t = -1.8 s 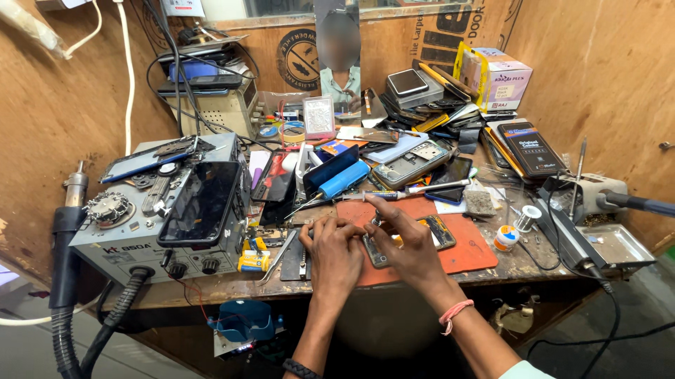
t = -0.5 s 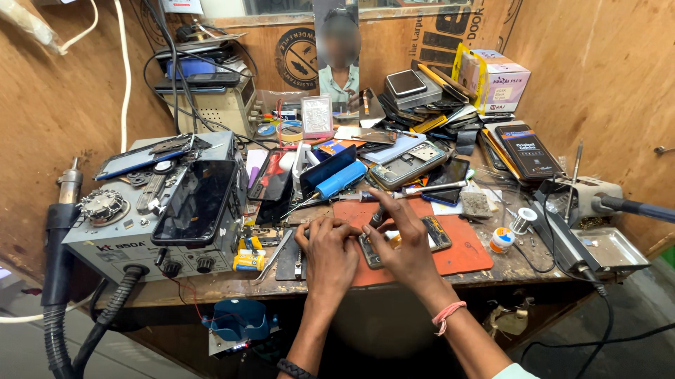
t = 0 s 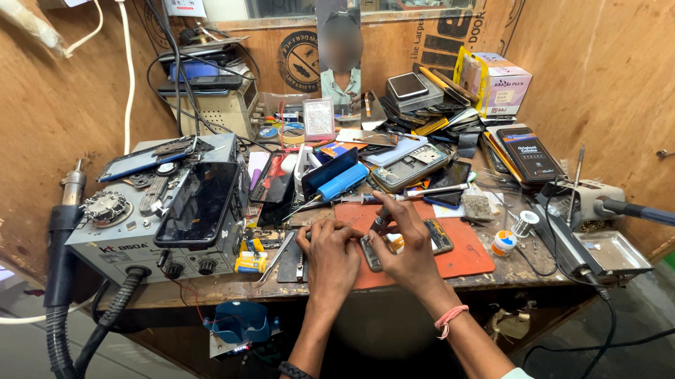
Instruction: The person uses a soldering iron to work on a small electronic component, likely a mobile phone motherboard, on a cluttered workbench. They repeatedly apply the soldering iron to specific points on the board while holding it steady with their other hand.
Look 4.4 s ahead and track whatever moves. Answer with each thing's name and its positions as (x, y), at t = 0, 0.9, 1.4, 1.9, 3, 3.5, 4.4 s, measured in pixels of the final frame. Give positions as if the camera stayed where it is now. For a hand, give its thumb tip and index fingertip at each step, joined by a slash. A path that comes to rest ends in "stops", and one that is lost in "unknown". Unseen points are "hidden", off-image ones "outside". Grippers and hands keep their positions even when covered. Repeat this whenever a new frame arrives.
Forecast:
right hand: (369, 234)/(374, 192) (370, 233)/(381, 187) (376, 234)/(382, 188) (379, 232)/(384, 188) stops

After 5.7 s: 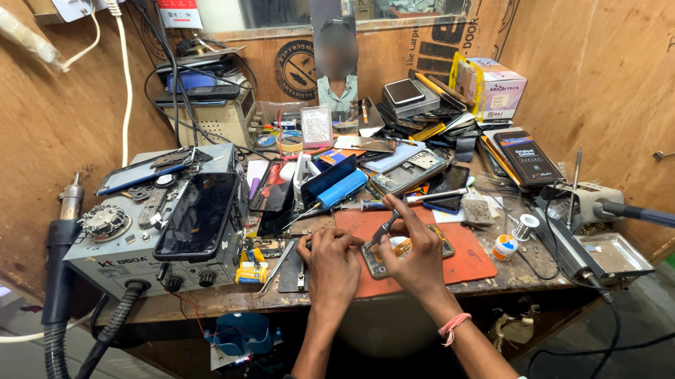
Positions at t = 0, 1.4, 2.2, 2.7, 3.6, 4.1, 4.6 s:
right hand: (382, 237)/(390, 194) (380, 234)/(391, 193) (370, 242)/(377, 204) (375, 238)/(386, 196) stops

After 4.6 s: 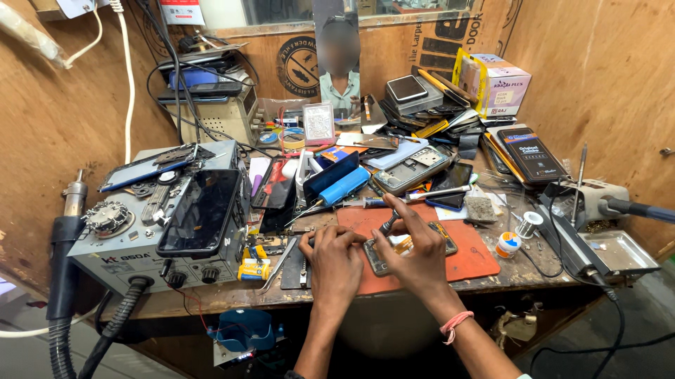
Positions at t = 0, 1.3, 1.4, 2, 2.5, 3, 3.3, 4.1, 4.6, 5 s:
small precision screwdriver: (387, 225) (388, 223) (390, 222) (387, 224) (392, 221) (393, 221) (393, 221) (396, 218) stops
left hand: (353, 245)/(362, 240) (353, 243)/(361, 241) (353, 243)/(361, 241) (352, 244)/(361, 240) (353, 244)/(361, 241) (353, 244)/(362, 241) (354, 243)/(362, 240) (370, 243)/(366, 239) (353, 235)/(353, 226) (350, 239)/(353, 233)
right hand: (380, 235)/(390, 193) (380, 235)/(392, 191) (381, 235)/(392, 191) (380, 235)/(391, 191) (380, 229)/(392, 191) (380, 230)/(392, 192) (380, 230)/(392, 192) (387, 223)/(404, 188) (396, 217)/(416, 185) (392, 218)/(409, 184)

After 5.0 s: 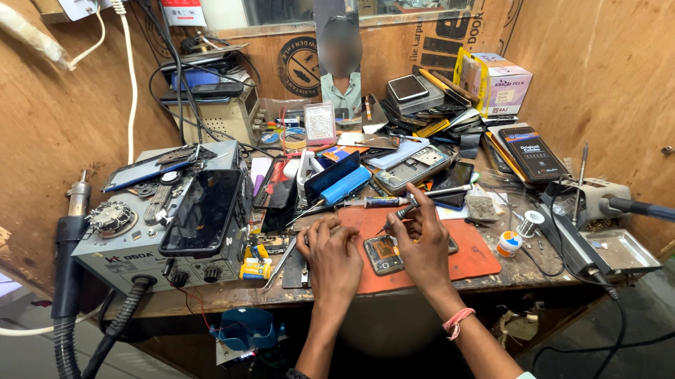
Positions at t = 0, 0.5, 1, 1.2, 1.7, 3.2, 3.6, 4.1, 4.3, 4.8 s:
left hand: (350, 239)/(354, 234) (360, 244)/(362, 237) (369, 249)/(365, 239) stops
right hand: (392, 218)/(409, 184) (387, 221)/(401, 185) (398, 212)/(414, 183) (397, 213)/(412, 183) (384, 222)/(395, 188) (390, 223)/(396, 183) (387, 218)/(395, 186) (394, 220)/(400, 180) (386, 222)/(393, 183) (394, 221)/(403, 181)

